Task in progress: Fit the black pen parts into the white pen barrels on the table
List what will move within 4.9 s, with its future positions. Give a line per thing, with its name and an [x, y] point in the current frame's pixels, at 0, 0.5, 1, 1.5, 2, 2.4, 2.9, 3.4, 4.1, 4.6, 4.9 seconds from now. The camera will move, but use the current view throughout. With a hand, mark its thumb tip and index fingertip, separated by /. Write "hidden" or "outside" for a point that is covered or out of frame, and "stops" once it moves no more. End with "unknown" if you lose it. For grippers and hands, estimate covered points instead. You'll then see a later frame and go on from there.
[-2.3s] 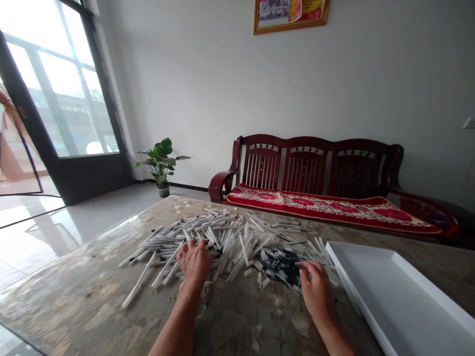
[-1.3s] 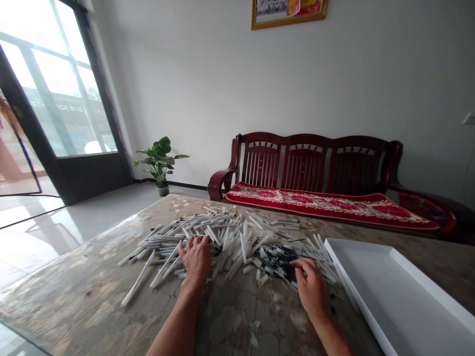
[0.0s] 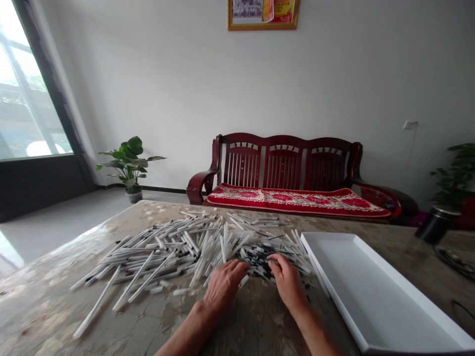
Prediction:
white pen barrel: hidden [231, 255] [242, 262] [244, 263] [243, 262] [243, 262] [239, 258] [241, 261] [209, 251] [217, 251] hidden
left hand: [247, 272]/[249, 271] [237, 256]/[237, 256] [237, 255]/[233, 257] [239, 256]/[234, 260] [239, 255]/[235, 260] [238, 257]/[235, 260] [233, 256]/[233, 258] [235, 257]/[234, 260] [219, 245]/[215, 245] [221, 251]/[223, 244] [199, 245]/[199, 241]
right hand: [271, 261]/[265, 261] [264, 264]/[258, 263] [259, 265]/[257, 280] [260, 263]/[258, 273] [263, 262]/[261, 264] [263, 263]/[259, 263] [269, 262]/[266, 260] [265, 262]/[262, 261] [289, 255]/[287, 256] [290, 256]/[288, 250] [288, 259]/[283, 253]

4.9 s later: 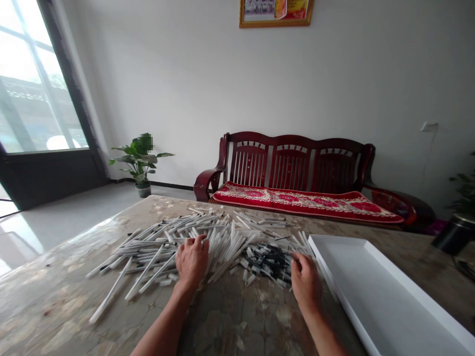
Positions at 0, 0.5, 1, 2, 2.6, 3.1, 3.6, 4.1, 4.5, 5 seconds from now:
white pen barrel: hidden [197, 236] [233, 238] [252, 261] [238, 258] [225, 254] [248, 261] [251, 260] [236, 249] [243, 255]
left hand: [206, 241]/[206, 238] [198, 245]/[199, 245] [239, 252]/[237, 243] [253, 259]/[250, 261] [249, 255]/[245, 260] [239, 249]/[235, 254] [254, 261]/[252, 264] [239, 250]/[243, 254] [230, 242]/[231, 245] [236, 243]/[239, 249]
right hand: [295, 260]/[290, 254] [292, 261]/[286, 257] [276, 265]/[271, 261] [266, 264]/[265, 278] [272, 261]/[268, 257] [286, 255]/[283, 260] [263, 267]/[261, 262] [268, 261]/[265, 270] [277, 257]/[272, 275] [264, 264]/[260, 275]

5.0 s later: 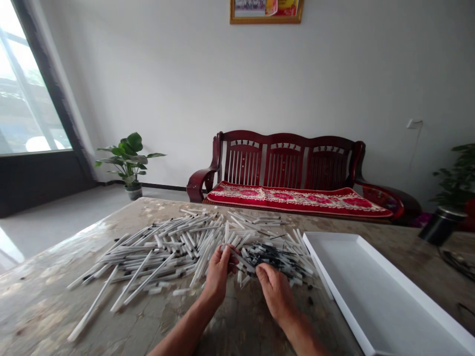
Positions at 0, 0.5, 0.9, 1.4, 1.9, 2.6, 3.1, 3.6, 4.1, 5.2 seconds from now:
white pen barrel: hidden hidden hidden hidden [242, 259] [254, 267] [254, 266] stops
left hand: [230, 244]/[233, 250] [206, 233]/[204, 232] [175, 243]/[171, 242] [172, 255]/[170, 258] [238, 261]/[239, 259] [253, 275]/[254, 272] [251, 270]/[252, 267] stops
right hand: [259, 265]/[255, 276] [260, 268]/[255, 276] [260, 268]/[255, 276] [261, 268]/[256, 275] [265, 264]/[258, 275] [261, 264]/[260, 278] [261, 264]/[259, 275] [261, 265]/[258, 267] [262, 264]/[259, 269] [272, 260]/[267, 258]

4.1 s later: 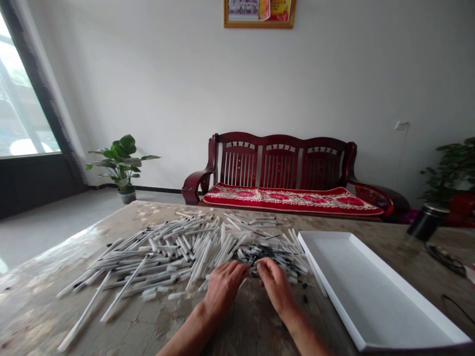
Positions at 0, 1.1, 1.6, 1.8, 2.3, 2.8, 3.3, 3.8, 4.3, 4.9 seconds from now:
white pen barrel: [250, 266] [249, 265] [240, 259] [236, 251] [232, 261] [233, 263] [204, 236] hidden hidden hidden
left hand: [249, 273]/[248, 271] [248, 271]/[249, 269] [243, 267]/[245, 263] [234, 258]/[239, 252] [221, 247]/[221, 249] [221, 248]/[217, 253] [212, 240]/[206, 230] [176, 258]/[180, 252] [179, 270]/[178, 262] [191, 246]/[192, 245]
right hand: [258, 264]/[255, 269] [267, 260]/[263, 259] [275, 255]/[271, 260] unknown

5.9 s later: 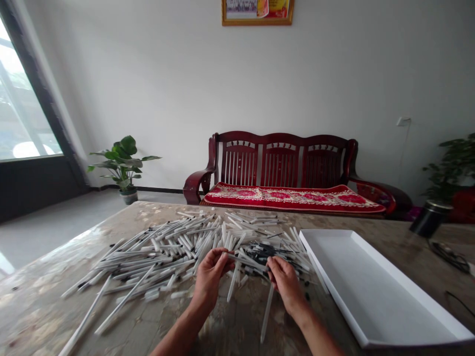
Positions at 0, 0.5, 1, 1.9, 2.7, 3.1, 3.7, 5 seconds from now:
left hand: [228, 253]/[225, 253] [227, 252]/[224, 255] [228, 253]/[224, 255] [229, 254]/[225, 256] [229, 253]/[225, 255] [227, 251]/[222, 255] [226, 251]/[221, 254] [237, 256]/[234, 260]
right hand: [268, 256]/[267, 270] [265, 262]/[263, 265] [267, 259]/[265, 260] [267, 260]/[265, 263] [270, 257]/[266, 259] [274, 258]/[272, 253] [276, 255]/[274, 258] [261, 263]/[256, 267]

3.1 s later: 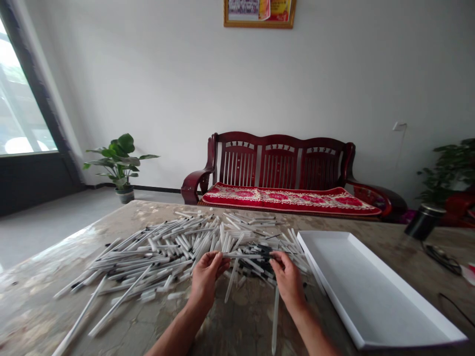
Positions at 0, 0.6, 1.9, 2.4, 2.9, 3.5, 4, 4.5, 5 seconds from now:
white pen barrel: [237, 255] [238, 256] [241, 264] [247, 268] [242, 264] [248, 278] [238, 273] [224, 257] [221, 258]
left hand: [225, 252]/[219, 255] [224, 252]/[219, 255] [235, 257]/[232, 261] [237, 261]/[236, 262] [237, 258]/[233, 261] [235, 252]/[236, 254] [237, 251]/[235, 257] [222, 246]/[222, 249] [251, 260]/[247, 251]
right hand: [272, 259]/[270, 254] [273, 256]/[272, 260] [259, 264]/[254, 268] [259, 266]/[253, 283] [259, 268]/[253, 266] [249, 272]/[243, 286] [240, 277]/[235, 284] [243, 280]/[241, 290] [259, 266]/[253, 261]

